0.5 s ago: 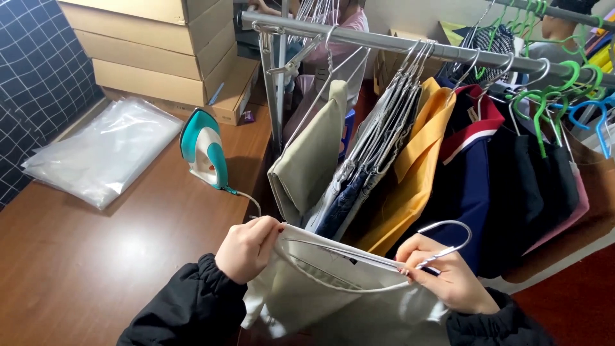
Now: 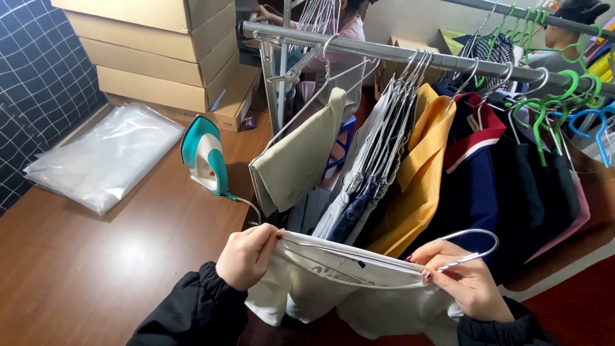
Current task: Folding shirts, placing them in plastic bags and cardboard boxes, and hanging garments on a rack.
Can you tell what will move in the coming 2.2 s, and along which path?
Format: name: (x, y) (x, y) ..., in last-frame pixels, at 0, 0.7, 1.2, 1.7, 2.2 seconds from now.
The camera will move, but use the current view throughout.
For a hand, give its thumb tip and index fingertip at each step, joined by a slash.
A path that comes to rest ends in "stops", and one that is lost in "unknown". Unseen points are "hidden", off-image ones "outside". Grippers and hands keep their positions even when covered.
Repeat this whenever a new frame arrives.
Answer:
off-white shirt: (346, 293) (326, 284) (279, 276) (281, 262) (260, 260)
white wire hanger: (423, 271) (444, 188) (419, 193) (376, 127) (362, 134)
left hand: (276, 234)/(278, 239) (295, 234)/(291, 245) (299, 237)/(285, 247) (276, 229)/(261, 242) (265, 211)/(263, 216)
right hand: (430, 268)/(423, 285) (481, 207)/(461, 220) (431, 146)/(421, 173) (375, 74)/(381, 98) (362, 93)/(371, 120)

